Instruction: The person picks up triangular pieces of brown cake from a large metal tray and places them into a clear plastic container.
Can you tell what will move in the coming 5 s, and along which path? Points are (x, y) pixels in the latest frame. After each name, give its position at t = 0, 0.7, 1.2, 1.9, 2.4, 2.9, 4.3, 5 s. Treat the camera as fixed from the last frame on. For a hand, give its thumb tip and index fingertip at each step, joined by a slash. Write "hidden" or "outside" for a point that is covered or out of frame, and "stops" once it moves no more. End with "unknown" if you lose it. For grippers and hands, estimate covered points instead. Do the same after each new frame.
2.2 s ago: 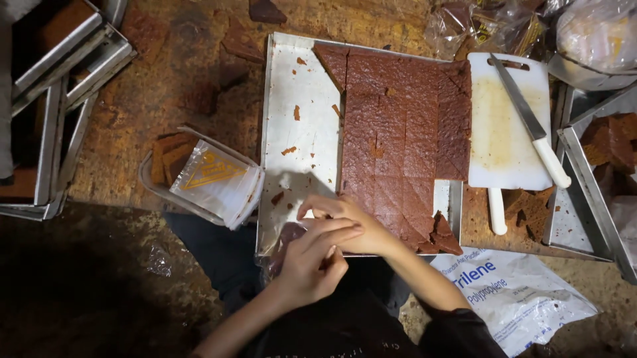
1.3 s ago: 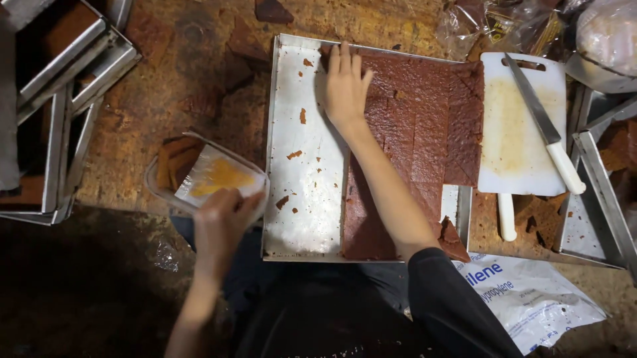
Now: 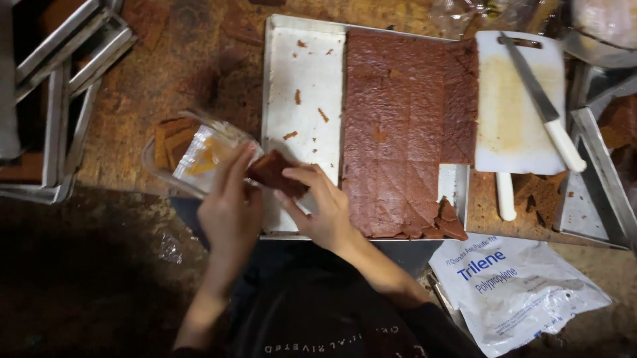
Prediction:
triangular brown cake piece: hidden (347, 222) (352, 211) (436, 154) (390, 152) (277, 172) hidden hidden
triangular brown cake piece: hidden hidden hidden hidden (361, 154) (361, 154) (370, 150) (398, 171)
left hand: (254, 182)/(254, 151) (263, 176)/(260, 163) (243, 167)/(226, 190) (253, 173)/(247, 172) (229, 178)/(224, 173) (240, 175)/(246, 158) (259, 175)/(248, 177) (234, 168)/(224, 193)
right hand: (281, 196)/(288, 172) (418, 129)/(442, 84) (330, 238)/(345, 222) (414, 160)/(423, 158) (393, 156)/(412, 142) (290, 190)/(300, 164) (365, 156)/(373, 145) (388, 166)/(400, 159)

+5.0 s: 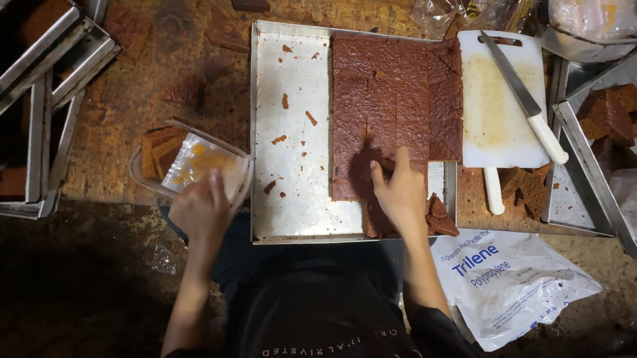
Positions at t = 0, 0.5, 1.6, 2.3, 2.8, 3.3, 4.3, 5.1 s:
triangular brown cake piece: (385, 169) (282, 176) hidden hidden hidden hidden hidden hidden
triangular brown cake piece: hidden hidden (351, 175) (370, 153) (334, 147) (309, 182) hidden hidden
triangular brown cake piece: hidden hidden hidden (352, 150) (326, 189) (346, 144) (340, 133) (358, 166)
clear printed plastic wrapper: hidden hidden (205, 163) (204, 165) (203, 167) (271, 151) hidden hidden
left hand: (222, 173)/(213, 199) (229, 192)/(233, 174) (244, 176)/(220, 201) (219, 186)/(234, 177) (236, 186)/(248, 168) (298, 175)/(309, 150) (244, 177)/(217, 199) (218, 186)/(214, 181)
right hand: (376, 164)/(387, 157) (298, 200)/(299, 184) (318, 194)/(319, 172) (380, 149)/(382, 148) (332, 185)/(342, 161) (318, 204)/(320, 184) (322, 163)/(329, 129) (344, 170)/(362, 162)

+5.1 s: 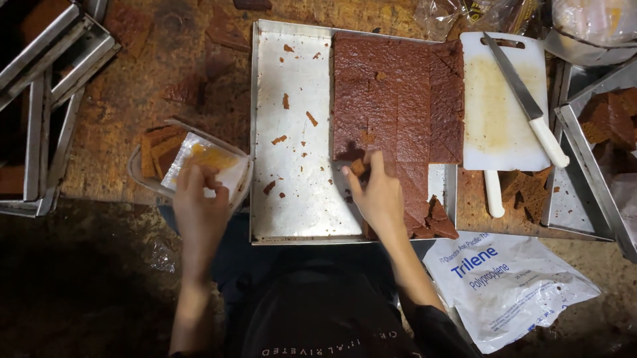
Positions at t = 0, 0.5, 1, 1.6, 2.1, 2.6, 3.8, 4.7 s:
triangular brown cake piece: (358, 167) (268, 190) (278, 185) (297, 191) (311, 205) hidden hidden hidden
triangular brown cake piece: hidden hidden hidden hidden hidden hidden (365, 148) (315, 171)
clear printed plastic wrapper: (207, 164) (204, 166) (224, 131) (249, 146) (307, 197) hidden hidden hidden
clear printed plastic wrapper: hidden hidden (198, 174) (198, 174) (198, 174) (198, 174) (201, 169) (321, 184)
left hand: (218, 186)/(214, 182) (219, 191)/(231, 177) (259, 186)/(265, 153) (292, 188)/(303, 161) (335, 258)/(352, 235) (239, 179)/(238, 172) (216, 190)/(223, 166) (319, 223)/(336, 201)
right hand: (344, 172)/(363, 164) (288, 213)/(299, 187) (300, 207)/(293, 198) (309, 203)/(303, 197) (336, 222)/(328, 193) (366, 127)/(389, 86) (360, 157)/(368, 138) (335, 190)/(338, 163)

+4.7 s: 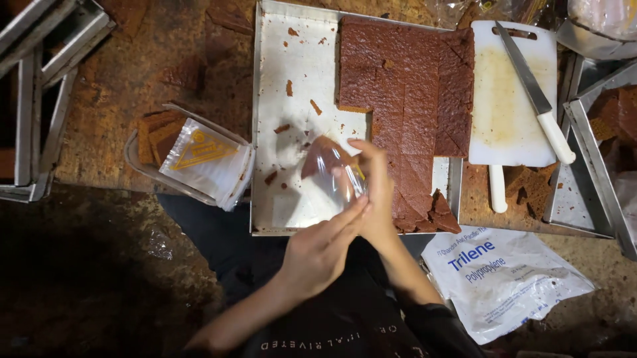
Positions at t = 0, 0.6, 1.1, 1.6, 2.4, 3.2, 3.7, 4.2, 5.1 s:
triangular brown cake piece: (320, 158) (315, 157) (338, 157) (295, 167) (298, 164) (297, 176) hidden hidden hidden
triangular brown cake piece: hidden hidden hidden hidden hidden (358, 93) (362, 84) (346, 107) (374, 138)
triangular brown cake piece: hidden hidden hidden hidden hidden hidden hidden (336, 110) (344, 141)
clear printed plastic wrapper: (204, 159) (206, 152) (201, 152) (206, 148) (203, 152) (302, 172) hidden hidden hidden
left hand: (326, 214)/(346, 192) (247, 163)/(218, 187) (232, 159)/(223, 182) (226, 178)/(235, 158) (226, 175)/(238, 152) (326, 229)/(351, 201) (250, 168)/(238, 171) (219, 164)/(220, 172) (216, 176)/(227, 151)
right hand: (345, 181)/(348, 153) (310, 168)/(316, 135) (330, 169)/(336, 153) (313, 181)/(321, 159) (306, 193)/(326, 171) (340, 180)/(317, 156) (334, 99)/(357, 67) (330, 133)/(340, 102) (378, 135)/(384, 124)

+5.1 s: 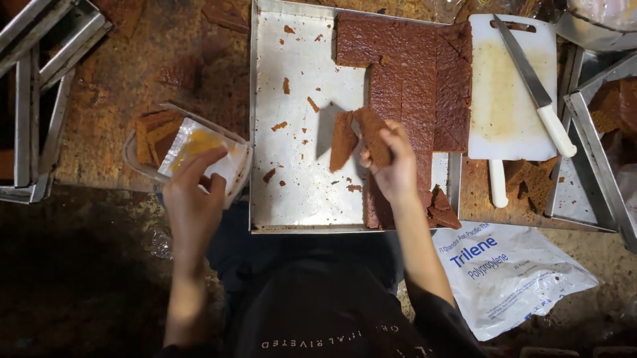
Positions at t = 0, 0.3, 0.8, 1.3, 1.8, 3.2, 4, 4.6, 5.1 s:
triangular brown cake piece: (373, 136) (347, 170) (309, 156) hidden hidden hidden hidden hidden hidden
triangular brown cake piece: (342, 139) (332, 128) (332, 128) (332, 128) (335, 149) (264, 165) hidden hidden hidden
triangular brown cake piece: hidden hidden hidden hidden (347, 43) (347, 43) (347, 43) (347, 36) (311, 124)
clear printed plastic wrapper: (202, 152) (245, 145) (315, 166) hidden hidden hidden hidden hidden hidden
clear printed plastic wrapper: hidden hidden (201, 156) (201, 156) (203, 155) (212, 135) hidden hidden hidden
left hand: (216, 176)/(226, 152) (255, 179)/(266, 152) (329, 213)/(337, 189) (240, 167)/(232, 165) (245, 162)/(227, 182) (261, 166)/(260, 133) (255, 171)/(254, 158) (241, 168)/(233, 167) (231, 176)/(225, 174)
right hand: (377, 133)/(382, 122) (354, 190)/(376, 158) (333, 178)/(323, 162) (360, 114)/(396, 71) (329, 134)/(341, 127) (278, 185)/(269, 169) (403, 59)/outside (327, 51)/(358, 16) (307, 140)/(314, 105)

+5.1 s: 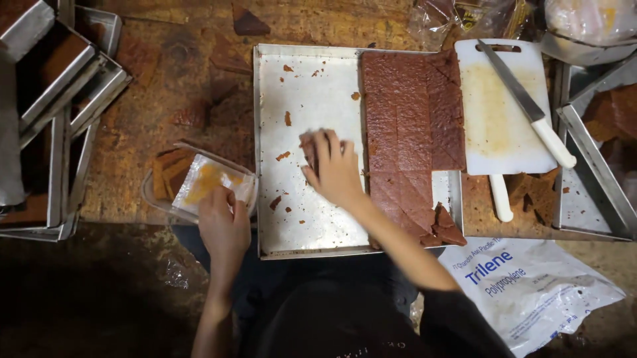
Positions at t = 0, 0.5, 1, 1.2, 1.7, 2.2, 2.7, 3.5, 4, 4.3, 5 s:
triangular brown cake piece: (312, 151) (331, 143) (306, 183) (299, 192) (330, 159) hidden hidden hidden hidden hidden hidden
triangular brown cake piece: hidden (314, 155) (314, 155) (314, 155) (314, 155) (315, 146) (282, 187) hidden hidden hidden hidden
large section of sliced brown cake: hidden hidden hidden hidden hidden (388, 212) (388, 212) (388, 212) (394, 212) (366, 199) (333, 205)
clear printed plastic wrapper: (212, 184) (214, 186) (240, 161) (252, 156) (327, 161) hidden hidden hidden hidden hidden hidden
left hand: (238, 204)/(232, 203) (224, 199)/(231, 184) (275, 199)/(284, 166) (294, 189)/(301, 165) (293, 225)/(298, 219) (238, 188)/(225, 209) (233, 206)/(239, 182) (286, 211)/(286, 196) (251, 192)/(244, 192) (234, 186)/(225, 208) (231, 195)/(232, 185)
right hand: (308, 166)/(313, 133) (331, 161)/(346, 144) (308, 206)/(322, 180) (304, 210)/(301, 196) (362, 169)/(352, 135) (307, 159)/(317, 139) (304, 203)/(310, 183) (411, 145)/(412, 98) (360, 194)/(419, 167) (341, 197)/(388, 163) (353, 158)/(360, 141)

